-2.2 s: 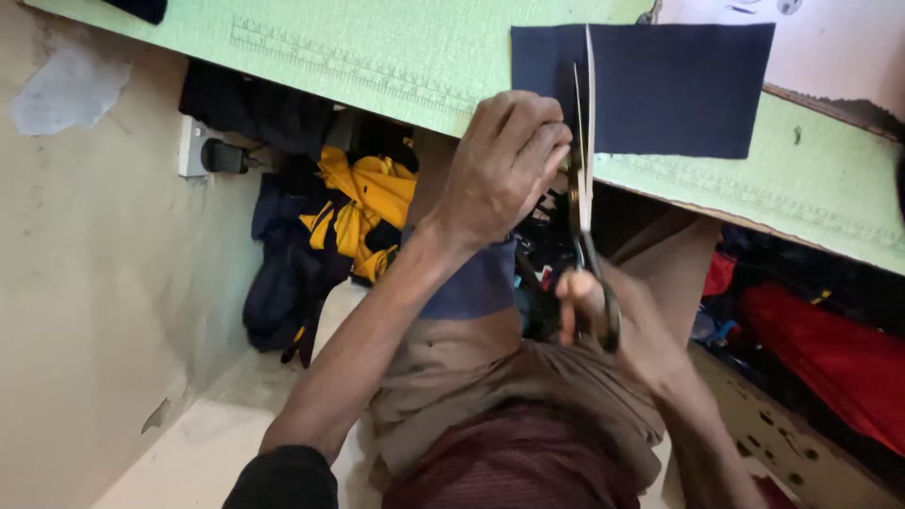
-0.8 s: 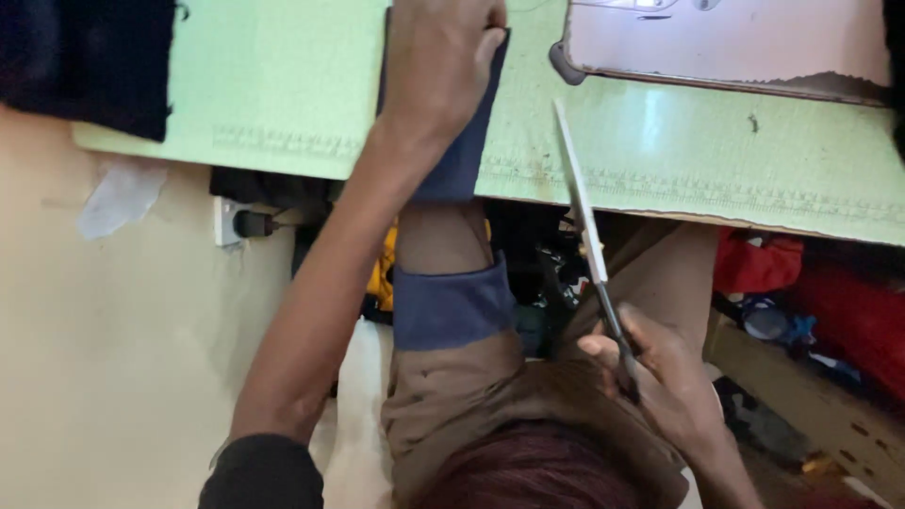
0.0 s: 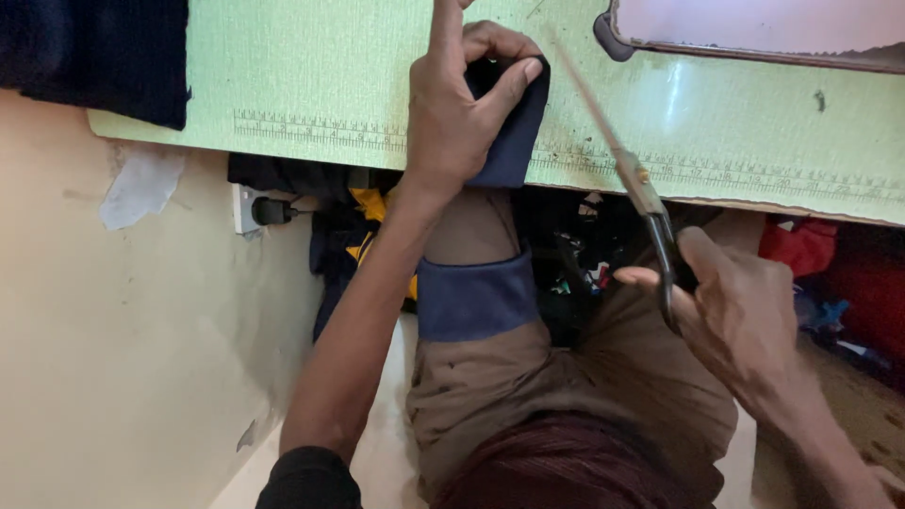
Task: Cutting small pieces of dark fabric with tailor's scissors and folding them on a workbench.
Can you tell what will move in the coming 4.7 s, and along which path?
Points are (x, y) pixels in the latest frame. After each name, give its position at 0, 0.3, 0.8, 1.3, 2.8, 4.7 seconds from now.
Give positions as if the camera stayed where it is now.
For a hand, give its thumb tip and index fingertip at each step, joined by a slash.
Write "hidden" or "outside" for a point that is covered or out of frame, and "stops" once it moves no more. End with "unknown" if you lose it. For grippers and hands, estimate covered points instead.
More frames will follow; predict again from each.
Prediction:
tailor's scissors with black handles: (646, 194) (810, 178) (865, 93) stops
navy fabric rectangle: (512, 127) (474, 102) (440, 40) (339, 158) hidden hidden
navy fabric rectangle: (477, 298) (477, 298) (477, 298) (477, 298) (477, 298) (535, 181)
left hand: (536, 62)/outside (510, 20)/(498, 4) (402, 113)/(395, 109) (336, 159)/(316, 113) (191, 201)/(188, 180) unknown
right hand: (629, 282)/(698, 284) (763, 254)/(767, 289) (575, 178)/(606, 144) outside unknown

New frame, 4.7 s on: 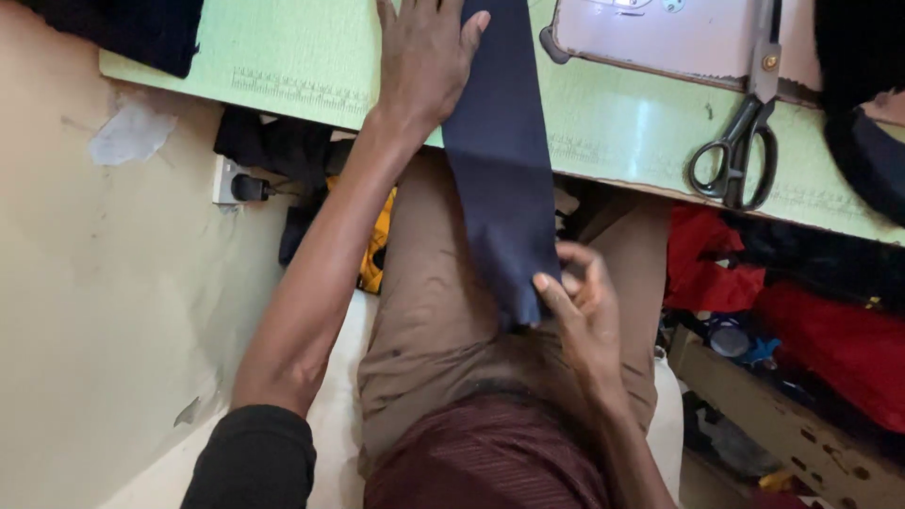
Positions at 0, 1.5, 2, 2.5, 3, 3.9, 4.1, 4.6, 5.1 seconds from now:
navy fabric rectangle: (502, 156) (495, 42) (497, 45) (494, 62) (519, 64) (467, 94) (469, 92) (476, 89) (522, 86)
right hand: (542, 277)/(557, 255) (521, 130)/(550, 105) (521, 130)/(551, 104) (527, 119)/(553, 88) (565, 148)/(568, 120) (594, 120)/(563, 120) (593, 116)/(556, 119) (590, 120)/(567, 120) (665, 101)/(642, 108)

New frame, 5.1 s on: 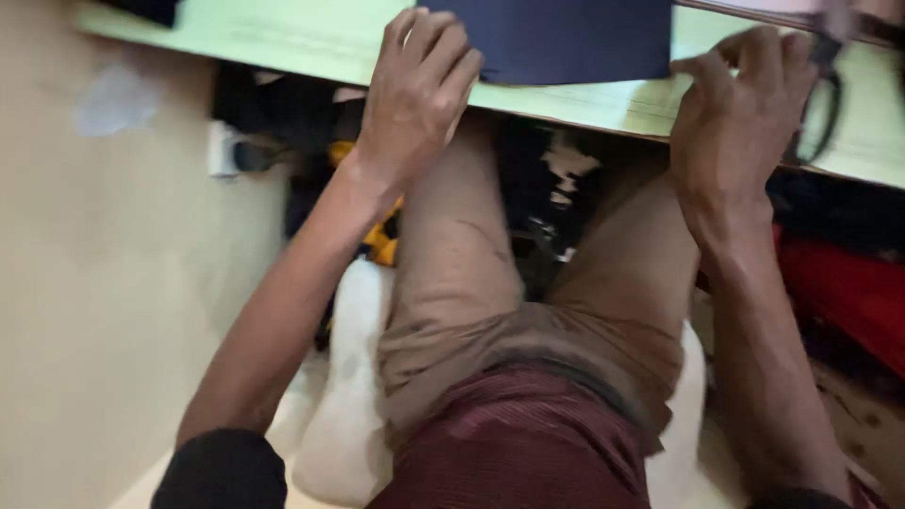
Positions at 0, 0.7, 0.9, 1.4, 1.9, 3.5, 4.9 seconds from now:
tailor's scissors with black handles: (820, 78) (641, 236) (562, 274) (547, 212) (546, 176) (590, 209) (801, 50)
navy fabric rectangle: (559, 38) (564, 45) (555, 40) (544, 33) (546, 16) (467, 44) outside
left hand: (476, 53)/(471, 61) (486, 70)/(481, 79) (489, 69)/(479, 80) (467, 66)/(463, 70) (476, 71)/(463, 67) outside outside
right hand: (709, 50)/(682, 59) (590, 318)/(582, 302) (555, 331)/(544, 346) (510, 268)/(518, 286) (504, 229)/(513, 251) (583, 272)/(594, 296) (759, 132)/(823, 113)

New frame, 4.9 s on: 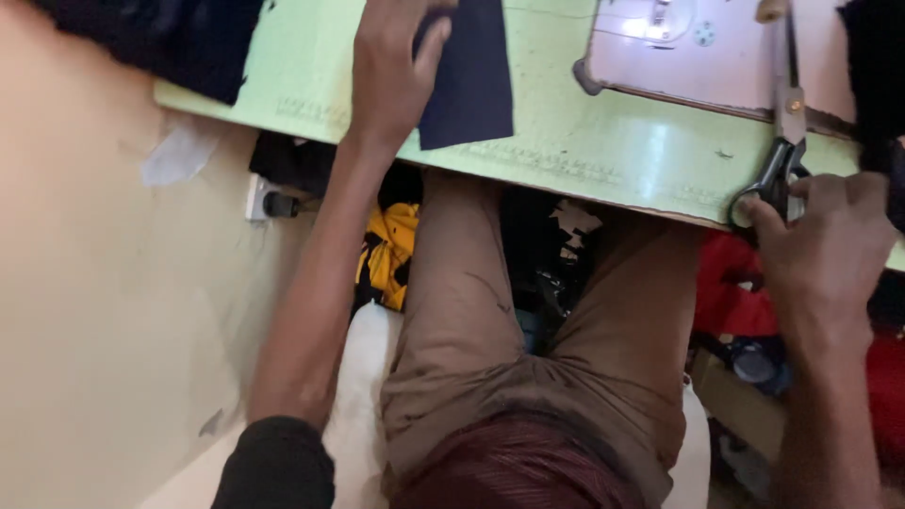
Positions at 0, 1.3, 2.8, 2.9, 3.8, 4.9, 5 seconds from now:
tailor's scissors with black handles: (788, 130) hidden hidden hidden hidden (760, 150) (760, 150)
chain of small navy fabric pieces: hidden hidden hidden hidden (340, 292) (578, 257) (515, 353)
left hand: (447, 18)/(453, 4) (189, 163)/(178, 168) (359, 338)/(325, 347) (364, 354)/(326, 376) (322, 293)/(326, 287) (380, 254)/(351, 210) (547, 312)/(543, 231)
right hand: (747, 201)/(805, 188) outside (547, 116)/(504, 121) (453, 147)/(469, 135) (414, 160)/(391, 73) (671, 157)/(648, 157) (582, 188)/(564, 188)

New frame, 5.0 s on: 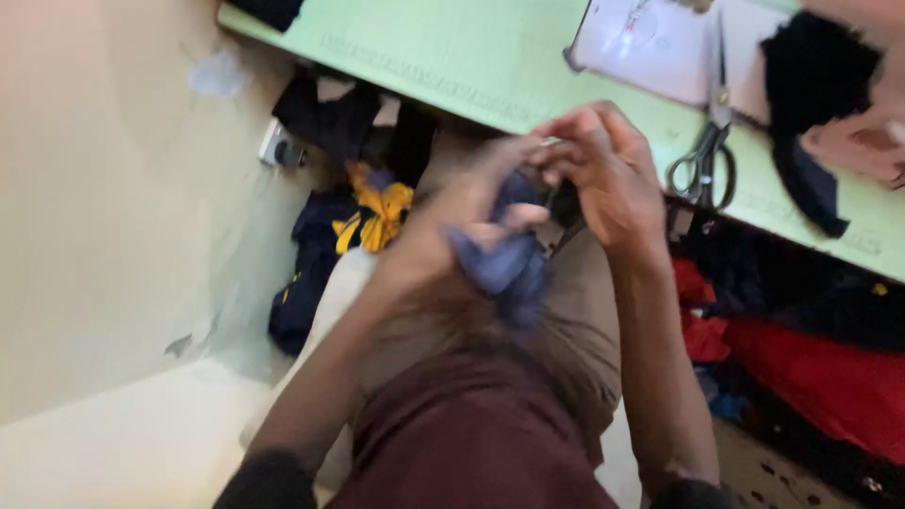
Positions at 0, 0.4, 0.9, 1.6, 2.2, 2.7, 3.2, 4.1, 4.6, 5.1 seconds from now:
chain of small navy fabric pieces: (505, 254) (428, 242) (485, 242) (409, 183) (433, 200) (436, 217) (426, 217) (442, 204) (417, 232) (411, 158)
left hand: (537, 215)/(543, 142) (349, 122)/(378, 113) (463, 244)/(466, 192) (358, 201)/(357, 195) (401, 200)/(407, 133) unknown
right hand: (578, 112)/(563, 119) (477, 277)/(475, 266) (530, 232)/(531, 235) (451, 218)/(452, 173) (522, 195)/(507, 172) (655, 193)/(655, 196) (602, 235)/(606, 210) (689, 286)/(705, 282) (655, 297)/(645, 300) (415, 104)/(406, 115)

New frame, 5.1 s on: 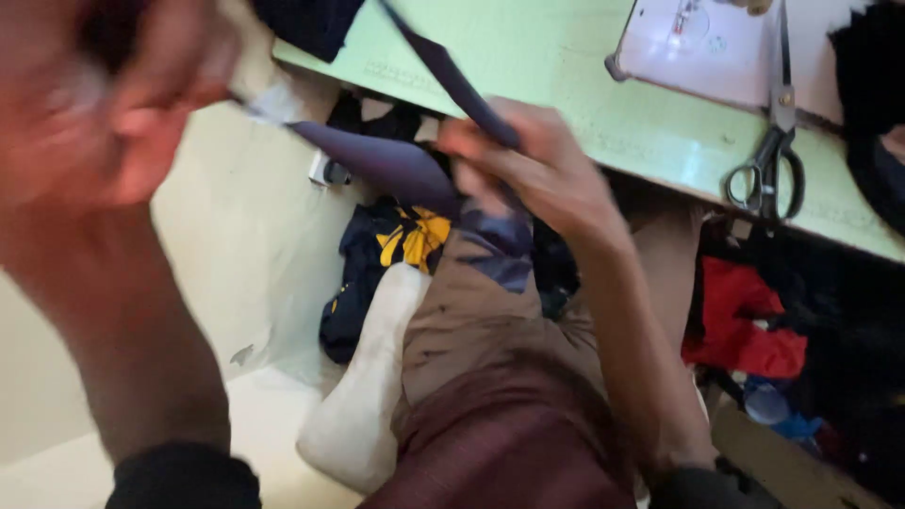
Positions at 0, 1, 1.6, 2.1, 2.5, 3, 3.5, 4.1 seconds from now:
tailor's scissors with black handles: (778, 127) (778, 127) (746, 156) (591, 151) (582, 202) (643, 63) outside (533, 129)
chain of small navy fabric pieces: (460, 198) (631, 201) (550, 176) (504, 156) (492, 198) (524, 190) (484, 191) (487, 161)
small pointed navy fabric piece: hidden hidden hidden hidden hidden hidden (613, 6) outside
left hand: (146, 100)/(149, 40) (618, 170)/(640, 151) (596, 83)/(576, 113) (530, 57)/(531, 78) (498, 105)/(521, 102) (526, 138)/(543, 67) (495, 75)/(499, 90) (480, 33)/(499, 70)
right hand: (462, 143)/(453, 152) (646, 142)/(652, 137) (720, 233)/(730, 249) (619, 220)/(592, 267) (585, 273)/(577, 303) (543, 138)/(574, 133) outside (559, 170)/(530, 207)

